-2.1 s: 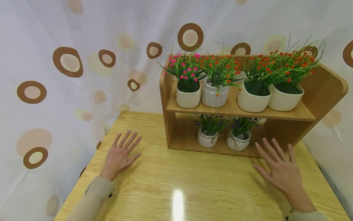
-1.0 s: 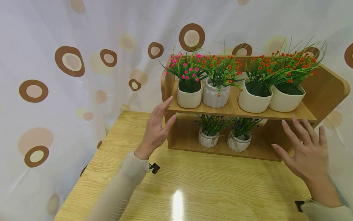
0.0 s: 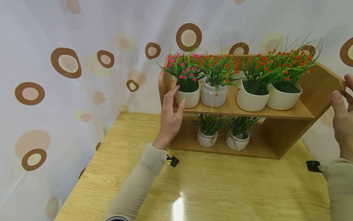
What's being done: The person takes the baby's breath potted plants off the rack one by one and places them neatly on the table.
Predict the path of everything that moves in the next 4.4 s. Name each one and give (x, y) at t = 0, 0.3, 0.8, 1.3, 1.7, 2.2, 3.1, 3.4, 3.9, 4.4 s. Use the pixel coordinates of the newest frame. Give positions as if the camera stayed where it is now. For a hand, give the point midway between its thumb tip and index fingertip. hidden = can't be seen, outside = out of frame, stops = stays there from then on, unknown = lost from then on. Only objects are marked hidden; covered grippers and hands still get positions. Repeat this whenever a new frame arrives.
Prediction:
pink flowers in a smooth cream pot: (187, 87) (187, 87) (187, 87) (187, 87) (188, 88) (188, 91) (180, 121) (171, 130) (151, 130) (144, 126)
left hand: (186, 94) (188, 94) (189, 93) (190, 93) (190, 95) (189, 100) (180, 131) (172, 141) (154, 140) (148, 135)
right hand: (339, 85) (338, 82) (332, 86) stops

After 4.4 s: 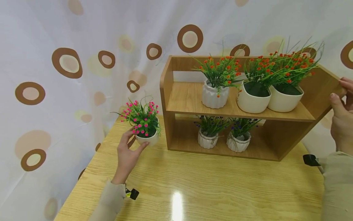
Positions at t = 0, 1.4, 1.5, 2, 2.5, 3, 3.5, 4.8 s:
pink flowers in a smooth cream pot: (145, 127) (153, 134) (153, 135) (153, 134) (151, 134) stops
left hand: (149, 135) (156, 141) (156, 141) (155, 141) (153, 140) (152, 140) (152, 140) (192, 105)

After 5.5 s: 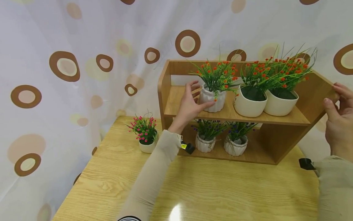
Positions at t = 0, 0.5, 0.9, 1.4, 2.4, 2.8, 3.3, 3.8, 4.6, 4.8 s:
orange flowers in a ribbed white pot: (214, 89) (215, 89) (214, 90) (213, 91) (209, 101) (200, 110) (187, 125) (166, 126) (135, 122) (131, 123)
left hand: (208, 92) (211, 92) (211, 94) (212, 96) (206, 105) (199, 116) (189, 131) (168, 129) (141, 126) (136, 127)

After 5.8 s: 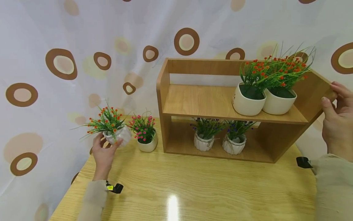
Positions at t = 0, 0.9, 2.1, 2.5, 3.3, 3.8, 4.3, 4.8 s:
orange flowers in a ribbed white pot: (114, 129) (117, 135) (120, 136) stops
left hand: (121, 133) (122, 137) (125, 139) stops

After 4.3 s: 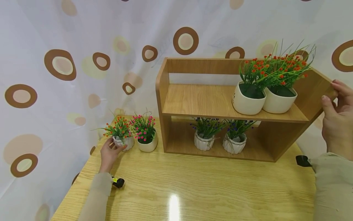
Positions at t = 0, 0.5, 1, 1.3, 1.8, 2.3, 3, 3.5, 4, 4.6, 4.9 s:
orange flowers in an oval cream pot: (251, 90) (251, 90) (251, 90) (251, 90) (251, 90) (251, 90) (250, 91) (245, 95) (241, 97) (234, 103) (229, 107)
left hand: (126, 139) (126, 139) (126, 145) (139, 151) (186, 137) (226, 107) (247, 102) (240, 104) (235, 106) (225, 113) (220, 117)

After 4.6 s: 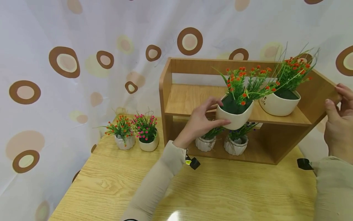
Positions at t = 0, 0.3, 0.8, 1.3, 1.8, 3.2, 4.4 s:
orange flowers in an oval cream pot: (237, 104) (232, 108) (218, 119) (203, 131) (186, 142) (149, 163) (140, 163)
left hand: (228, 114) (223, 118) (210, 125) (196, 138) (181, 149) (148, 168) (140, 169)

